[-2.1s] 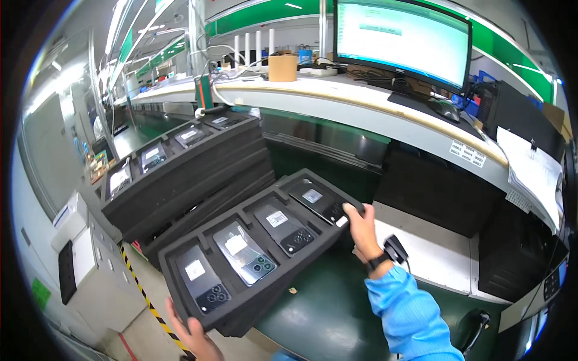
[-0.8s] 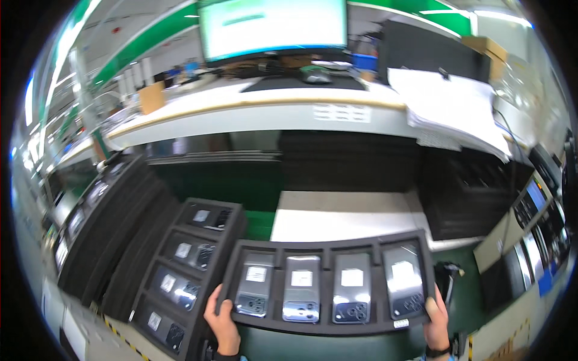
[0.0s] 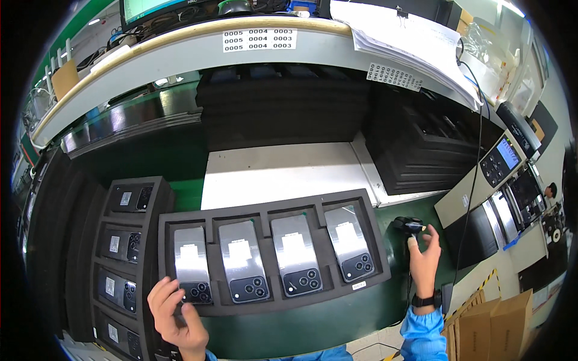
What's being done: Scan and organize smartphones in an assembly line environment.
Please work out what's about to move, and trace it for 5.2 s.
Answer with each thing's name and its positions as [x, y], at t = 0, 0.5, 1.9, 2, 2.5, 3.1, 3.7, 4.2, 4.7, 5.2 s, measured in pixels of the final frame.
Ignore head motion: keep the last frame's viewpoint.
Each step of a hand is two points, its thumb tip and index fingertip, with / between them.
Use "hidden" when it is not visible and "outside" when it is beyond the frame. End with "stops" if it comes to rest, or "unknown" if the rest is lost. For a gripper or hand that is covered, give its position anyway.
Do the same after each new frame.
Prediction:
black handheld barcode scanner: [412, 235] [390, 257] [416, 240] [416, 238] [413, 233] hidden hidden hidden hidden [410, 238]
left hand: [183, 304]/[178, 290] [305, 224]/[312, 214] [308, 210]/[306, 199] [303, 205]/[302, 194] [350, 194]/[351, 184] [382, 196]/[380, 179] [402, 184]/[399, 166] [376, 193]/[372, 179] [364, 221]/[361, 205] [359, 215]/[350, 200]
right hand: [414, 243]/[429, 227] [385, 263]/[383, 262] [413, 247]/[415, 236] [413, 247]/[416, 235] [407, 236]/[413, 226] [428, 217]/[434, 216] [433, 211]/[440, 209] [403, 230]/[413, 223] [403, 238]/[411, 229] [404, 242]/[421, 226]

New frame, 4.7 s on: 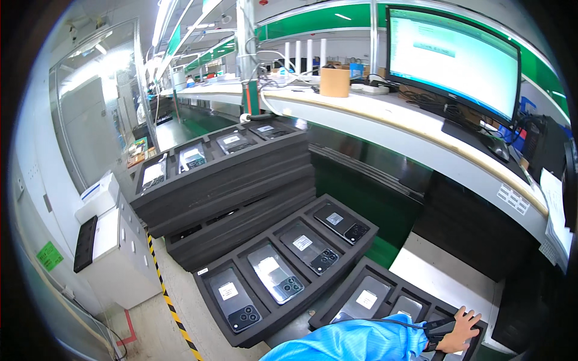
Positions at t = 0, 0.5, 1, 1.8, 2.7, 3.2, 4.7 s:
left hand: [464, 347]/[471, 334] [472, 338]/[475, 325] [469, 342]/[472, 328] [461, 335]/[478, 325] [461, 348]/[471, 333] [459, 352]/[470, 336] [456, 336]/[473, 328]
right hand: outside outside outside outside/[487, 355] outside stops

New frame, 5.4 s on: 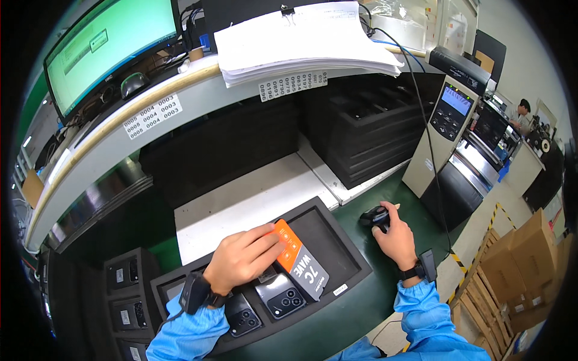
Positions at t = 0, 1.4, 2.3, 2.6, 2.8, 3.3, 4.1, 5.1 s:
dark smartphone with white sticker: [298, 259] [245, 226] [287, 237] [284, 287] [306, 265] [308, 256] [321, 257] [322, 259]
black handheld barcode scanner: [379, 221] [382, 221] [385, 221] [371, 221] [373, 223] [371, 222] [365, 221] [353, 214]
left hand: [270, 253]/[279, 245] [258, 258]/[256, 249] [277, 267]/[276, 256] [251, 247]/[252, 252] [271, 222]/[269, 228] [295, 217]/[290, 216] [300, 229]/[294, 213] [286, 224]/[281, 206]
right hand: [377, 230]/[383, 205] [381, 229]/[387, 204] [386, 227]/[392, 202] [371, 229]/[377, 204] [371, 231]/[378, 206] [367, 231]/[375, 206] [361, 230]/[370, 203] [351, 222]/[356, 200]

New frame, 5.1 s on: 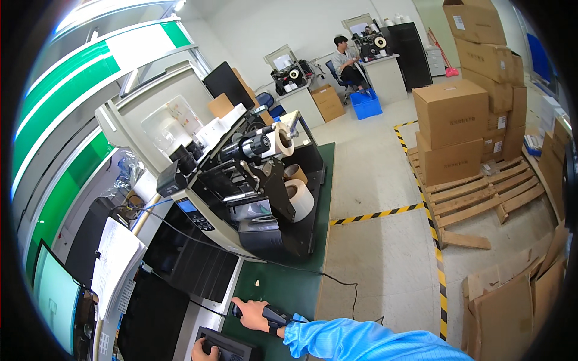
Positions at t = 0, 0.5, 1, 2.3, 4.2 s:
black handheld barcode scanner: [241, 311] [245, 310] [250, 310] [256, 309] [256, 309]
left hand: [214, 347]/[205, 339] [221, 351]/[209, 338] [229, 357]/[218, 344] stops
right hand: [246, 316]/[236, 301] [250, 316]/[239, 298] [254, 317]/[245, 297] [226, 263]/[216, 232] [287, 288]/[288, 284]

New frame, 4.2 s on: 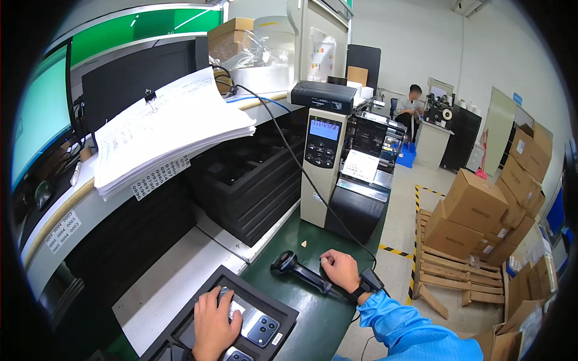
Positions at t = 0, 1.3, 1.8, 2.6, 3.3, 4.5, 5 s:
white printed label: [360, 166] [360, 166] [360, 166] [360, 166] [363, 163] [272, 292] [272, 292]
right hand: [324, 261]/[323, 258] [303, 192]/[311, 157] [326, 214]/[331, 194] [309, 197]/[314, 166] [350, 166]/[346, 176] [273, 307]/[269, 310] [272, 307]/[270, 311]

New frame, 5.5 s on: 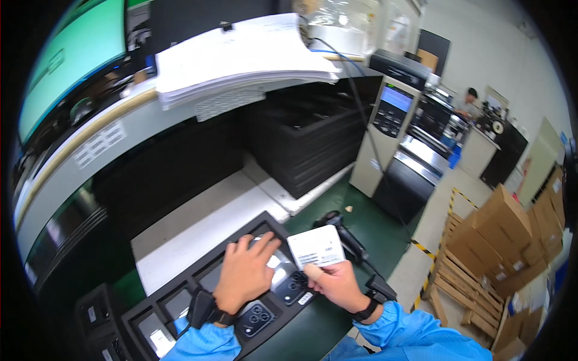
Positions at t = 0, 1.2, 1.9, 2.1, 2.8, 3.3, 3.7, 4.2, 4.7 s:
dark smartphone with white sticker: [281, 271] [158, 252] [160, 255] stops
white printed label: [316, 248] [173, 217] [177, 236] stops
left hand: [267, 270]/[277, 241] [181, 270]/[162, 251] [182, 277]/[164, 256] [184, 281]/[164, 257] stops
right hand: [305, 267]/[300, 268] [196, 221]/[195, 229] [194, 253]/[193, 258] [196, 256]/[195, 262] stops

